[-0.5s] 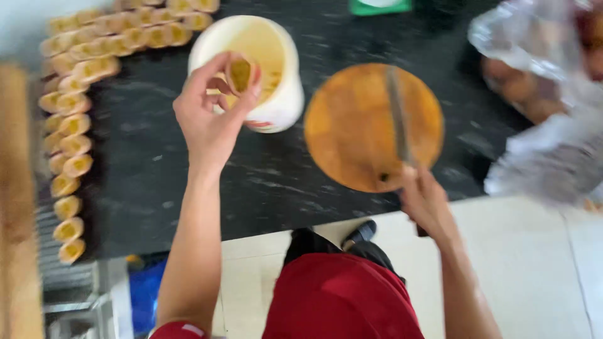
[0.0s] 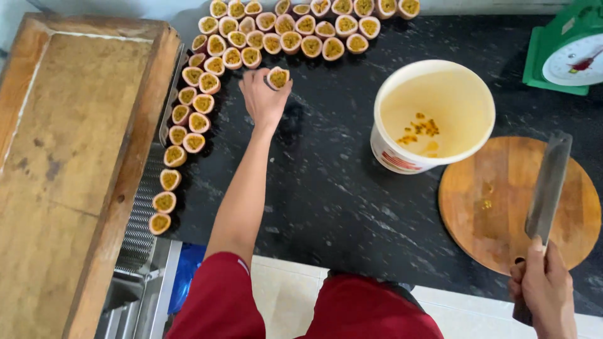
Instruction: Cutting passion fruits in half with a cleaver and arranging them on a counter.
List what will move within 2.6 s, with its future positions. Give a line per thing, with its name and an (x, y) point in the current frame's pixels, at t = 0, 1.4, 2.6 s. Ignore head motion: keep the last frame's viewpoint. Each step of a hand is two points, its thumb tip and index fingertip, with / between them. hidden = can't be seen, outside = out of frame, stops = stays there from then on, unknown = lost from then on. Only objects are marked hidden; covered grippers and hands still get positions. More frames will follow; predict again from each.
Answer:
steel cleaver: (546, 196) (549, 236) (546, 236)
passion fruit half: (277, 78) (386, 82) (386, 82)
left hand: (290, 83)/(270, 75) outside (579, 149)/(558, 160)
right hand: (534, 240)/(523, 253) (566, 288)/(546, 273) (556, 279)/(547, 261)

